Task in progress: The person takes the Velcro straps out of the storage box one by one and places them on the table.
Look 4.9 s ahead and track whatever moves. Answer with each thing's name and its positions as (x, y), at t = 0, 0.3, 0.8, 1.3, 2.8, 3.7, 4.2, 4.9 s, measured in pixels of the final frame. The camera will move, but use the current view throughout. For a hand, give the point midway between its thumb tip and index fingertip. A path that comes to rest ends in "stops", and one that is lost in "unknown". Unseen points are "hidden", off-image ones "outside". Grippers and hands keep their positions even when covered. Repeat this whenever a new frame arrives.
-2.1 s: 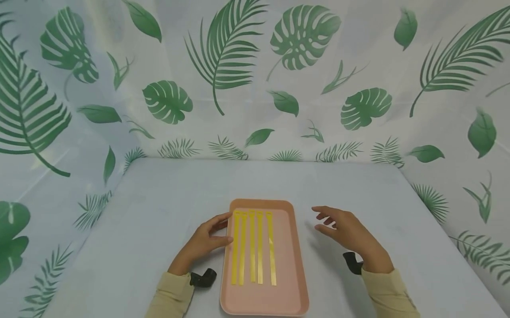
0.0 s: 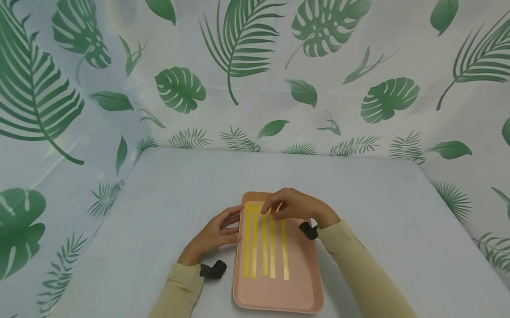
yellow Velcro strap: (248, 242) (248, 242) (248, 242) (247, 243) (258, 234) (270, 194) (296, 189) (324, 195)
right hand: (277, 216) (269, 216) (258, 221) (257, 223) (262, 212) (286, 203) (306, 198) (332, 199)

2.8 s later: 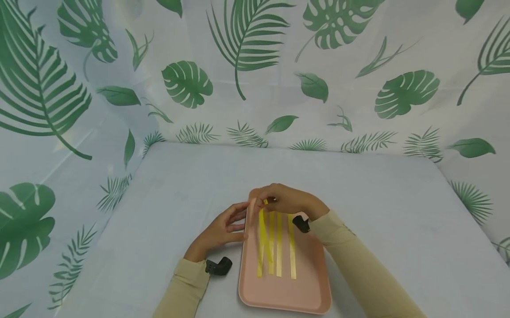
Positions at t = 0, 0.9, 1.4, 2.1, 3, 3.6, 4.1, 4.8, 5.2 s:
yellow Velcro strap: (265, 232) (278, 192) (306, 187) (334, 195) (336, 215) (335, 219) (335, 221) (335, 222) (335, 225)
right hand: (269, 210) (294, 202) (315, 197) (342, 199) (346, 217) (345, 222) (345, 226) (344, 219) (344, 217)

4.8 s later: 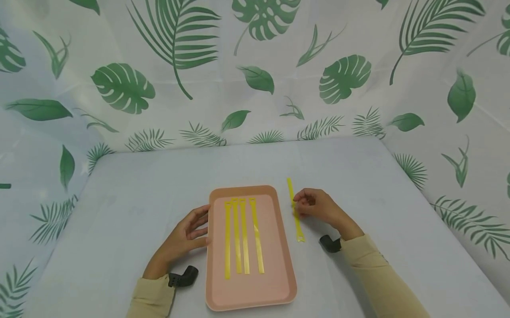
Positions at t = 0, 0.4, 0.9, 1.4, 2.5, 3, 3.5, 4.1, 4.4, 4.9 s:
yellow Velcro strap: (295, 210) (247, 212) stops
right hand: (303, 205) (302, 204) (294, 202) (283, 200) (258, 205) (246, 212) (236, 217) (231, 218) stops

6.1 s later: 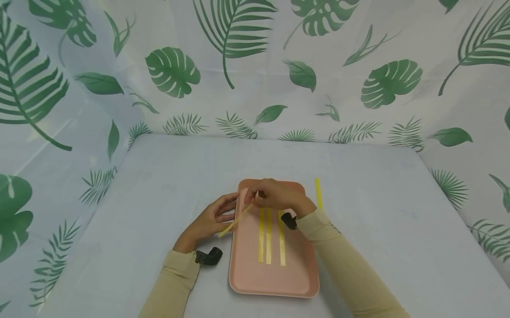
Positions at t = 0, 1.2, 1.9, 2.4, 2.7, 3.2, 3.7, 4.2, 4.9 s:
yellow Velcro strap: (245, 212) (265, 187) (283, 186) (298, 185) (307, 186) (319, 188) (330, 192) (338, 196) (343, 205)
right hand: (259, 204) (275, 194) (289, 186) (303, 182) (311, 183) (322, 185) (332, 188) (338, 193) (343, 201)

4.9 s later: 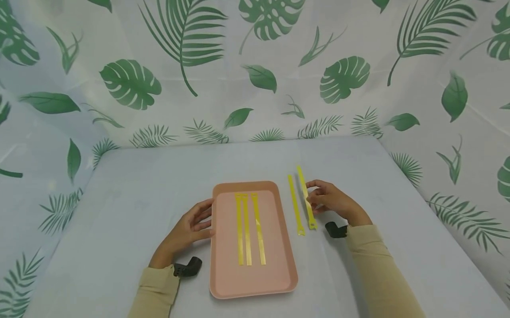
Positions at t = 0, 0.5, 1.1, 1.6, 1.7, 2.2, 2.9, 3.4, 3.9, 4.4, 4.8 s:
yellow Velcro strap: (306, 197) (309, 200) (306, 199) (277, 195) stops
right hand: (313, 194) (316, 198) (316, 201) (317, 196) (316, 195) (308, 192) (293, 194) (283, 196) (270, 202) (258, 205) (250, 210)

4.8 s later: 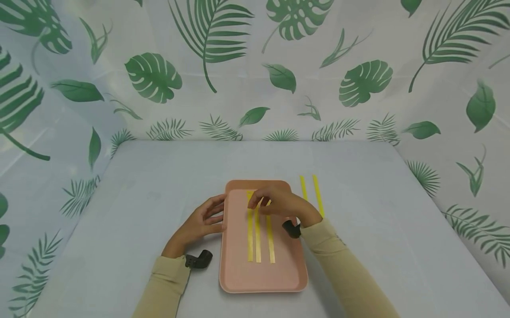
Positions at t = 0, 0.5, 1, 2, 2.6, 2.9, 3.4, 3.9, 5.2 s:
yellow Velcro strap: (250, 226) (250, 226) (250, 226) (247, 229) (242, 223) (237, 209) (245, 203) (251, 198) (270, 194)
right hand: (264, 209) (257, 213) (257, 213) (256, 214) (255, 207) (254, 205) (257, 202) (261, 198) (279, 193)

